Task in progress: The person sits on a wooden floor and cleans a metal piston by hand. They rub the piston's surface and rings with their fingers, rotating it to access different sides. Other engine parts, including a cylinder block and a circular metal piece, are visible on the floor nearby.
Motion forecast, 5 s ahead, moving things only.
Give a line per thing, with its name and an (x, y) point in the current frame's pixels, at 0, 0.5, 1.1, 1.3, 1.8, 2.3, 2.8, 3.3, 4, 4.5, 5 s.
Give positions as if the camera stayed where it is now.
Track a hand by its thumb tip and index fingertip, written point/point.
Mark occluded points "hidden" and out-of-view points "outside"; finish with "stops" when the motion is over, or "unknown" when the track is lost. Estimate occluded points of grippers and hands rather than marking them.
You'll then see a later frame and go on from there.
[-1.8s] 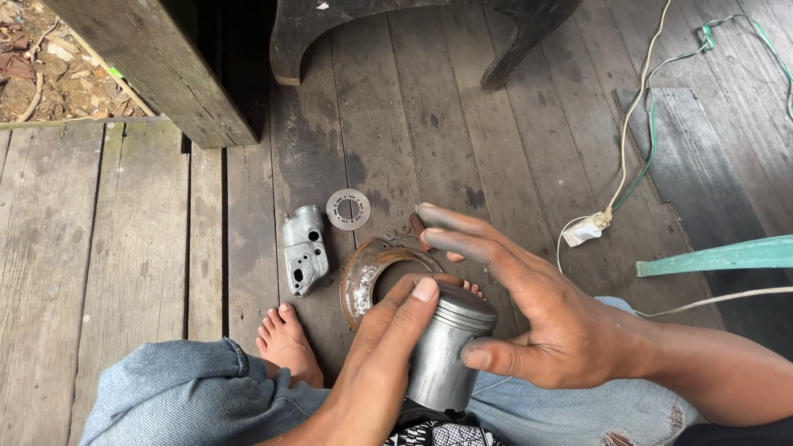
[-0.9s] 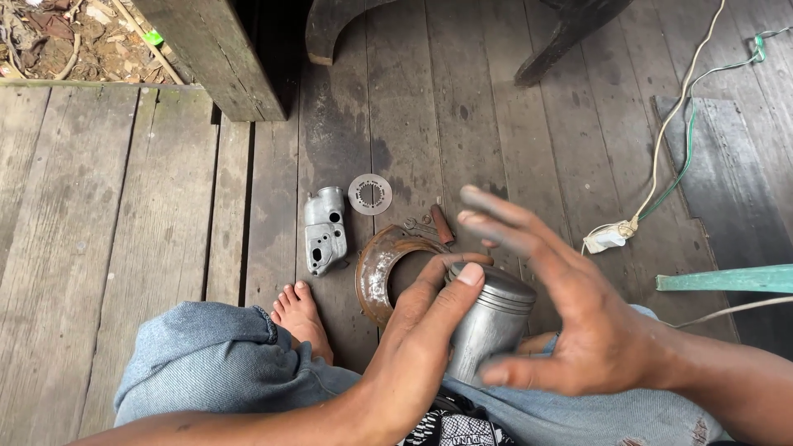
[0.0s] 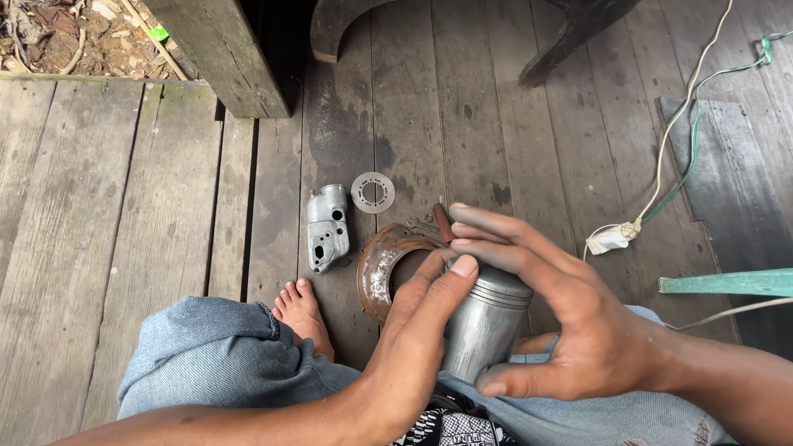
silver metal piston: (486, 323) (481, 324) (485, 316) (508, 297) (540, 181) (523, 177) (517, 189) (524, 222) (536, 296) (532, 296) (507, 290)
left hand: (458, 268)/(496, 253) (449, 268)/(490, 267) (451, 260)/(495, 262) (472, 248)/(516, 238) (495, 134)/(559, 152) (485, 133)/(531, 130) (476, 145)/(525, 136) (482, 176)/(532, 158) (481, 243)/(565, 212) (484, 241)/(555, 214) (462, 240)/(527, 210)
right hand: (481, 395)/(459, 248) (500, 340)/(491, 207) (511, 371)/(486, 223) (531, 352)/(505, 206) (576, 172)/(561, 63) (557, 179)/(553, 73) (539, 219)/(517, 111) (563, 243)/(563, 120) (576, 361)/(604, 157) (590, 360)/(619, 159) (539, 370)/(547, 168)

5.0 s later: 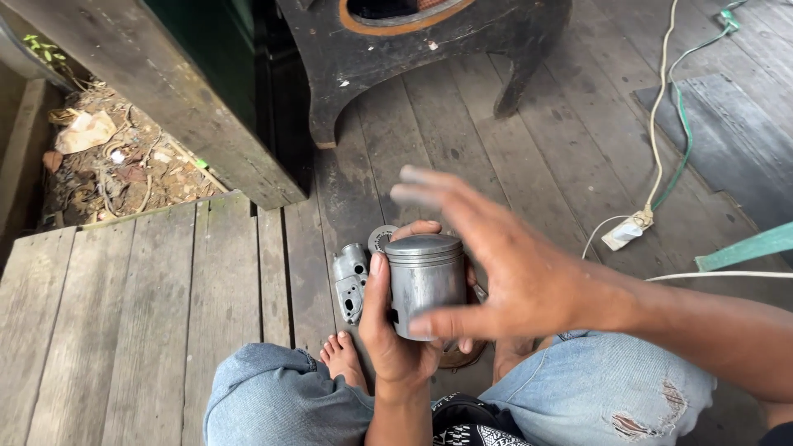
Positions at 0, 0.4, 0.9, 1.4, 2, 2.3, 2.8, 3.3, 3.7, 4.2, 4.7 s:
silver metal piston: (426, 286) (426, 294) (447, 300) (446, 300) (457, 299) (460, 298) (459, 300) (460, 301) (458, 302) (461, 306) (467, 309)
left hand: (379, 257)/(428, 221) (379, 260)/(430, 225) (399, 265)/(454, 233) (397, 265)/(450, 228) (405, 263)/(461, 226) (408, 263)/(463, 227) (406, 268)/(463, 232) (413, 268)/(465, 233) (418, 285)/(453, 233) (428, 303)/(448, 235) (440, 305)/(450, 239)
right hand: (420, 337)/(398, 193) (445, 332)/(421, 185) (466, 346)/(429, 188) (467, 360)/(423, 204) (476, 356)/(439, 198) (477, 344)/(445, 188) (480, 373)/(432, 213) (477, 377)/(433, 214) (480, 378)/(432, 213) (485, 352)/(458, 175) (496, 306)/(480, 158)

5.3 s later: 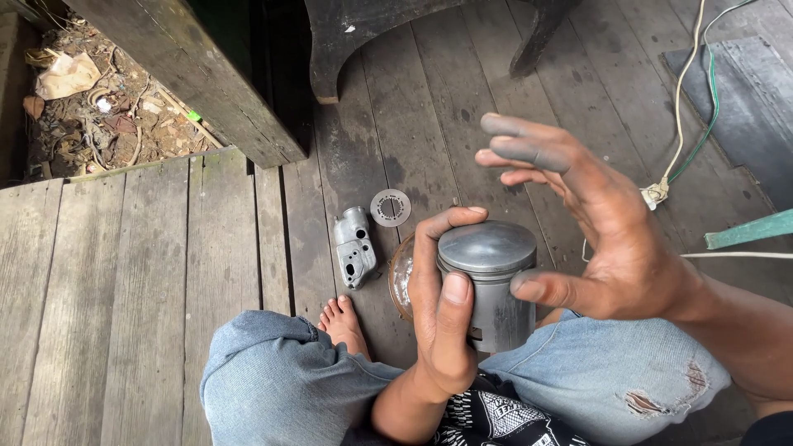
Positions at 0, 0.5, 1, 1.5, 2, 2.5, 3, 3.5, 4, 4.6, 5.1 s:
left hand: (464, 282)/(476, 211) (461, 285)/(475, 212) (454, 275)/(479, 211) (450, 264)/(481, 210) (449, 265)/(478, 209) (442, 271)/(473, 213) (442, 273)/(473, 214) (438, 270)/(470, 212) stops
right hand: (515, 295)/(501, 147) (521, 282)/(506, 150) (529, 266)/(522, 141) (517, 270)/(504, 161) (512, 269)/(495, 159) (507, 281)/(486, 162) (508, 297)/(490, 172) (501, 349)/(467, 177) (515, 296)/(501, 127) (504, 304)/(481, 156) (496, 345)/(460, 191)

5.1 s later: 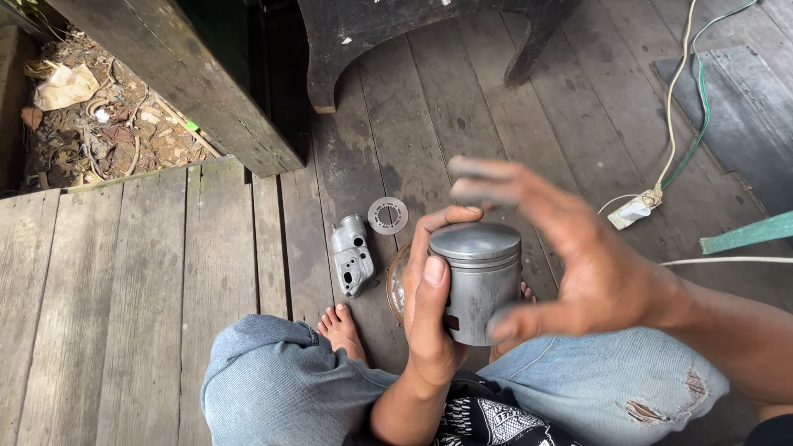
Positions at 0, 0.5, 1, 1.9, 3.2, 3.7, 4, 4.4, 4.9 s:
right hand: (493, 345)/(457, 193) (508, 303)/(501, 138) (494, 348)/(471, 171) (501, 325)/(496, 154) (493, 355)/(469, 177) (507, 310)/(494, 138) (501, 327)/(486, 151) stops

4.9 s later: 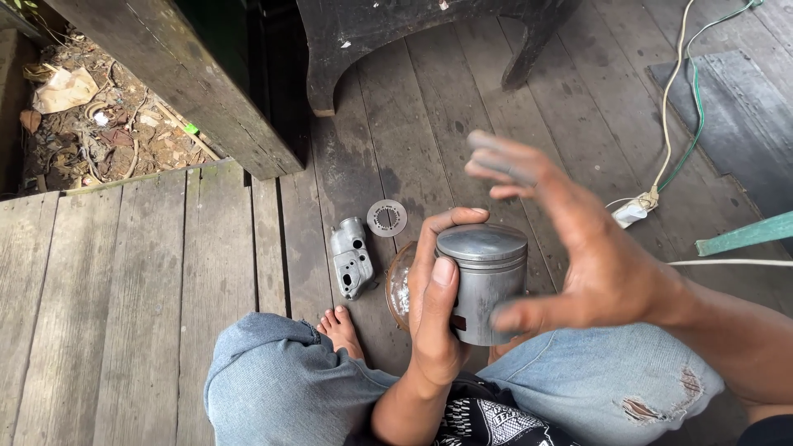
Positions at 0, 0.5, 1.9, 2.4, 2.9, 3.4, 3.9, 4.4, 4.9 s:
right hand: (498, 331)/(484, 144) (492, 341)/(468, 179) (501, 319)/(483, 159) (494, 351)/(468, 185) (506, 306)/(495, 150) (497, 341)/(474, 172) (491, 345)/(465, 181) (509, 307)/(501, 146) (501, 355)/(473, 181)

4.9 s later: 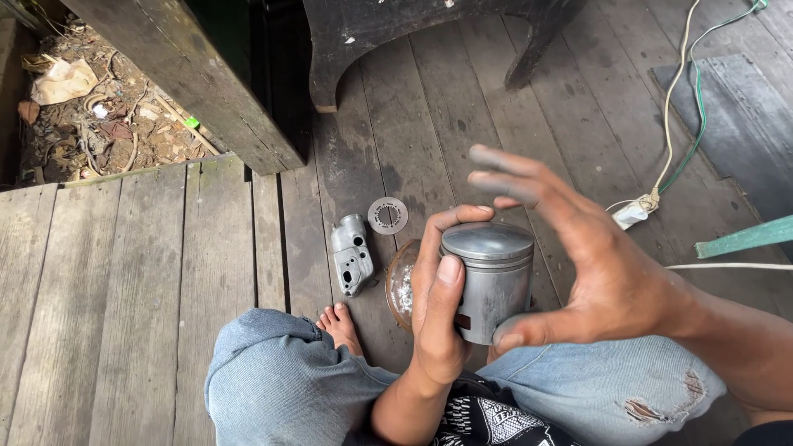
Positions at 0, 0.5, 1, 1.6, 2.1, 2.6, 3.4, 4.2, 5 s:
silver metal piston: (488, 282) (489, 284) (489, 284) (490, 286) (486, 285) (491, 283) (493, 283) (495, 283) (503, 288)
left hand: (455, 268)/(483, 210) (458, 268)/(487, 215) (455, 269)/(486, 214) (458, 271)/(487, 217) (455, 271)/(482, 216) (459, 270)/(485, 210) (460, 271)/(487, 215) (464, 269)/(493, 214) (475, 273)/(501, 220)
right hand: (502, 356)/(475, 182) (501, 341)/(483, 173) (508, 319)/(494, 158) (502, 332)/(493, 160) (510, 316)/(500, 141) (506, 352)/(479, 178) (504, 355)/(473, 201) (510, 323)/(497, 164) (517, 314)/(491, 172)

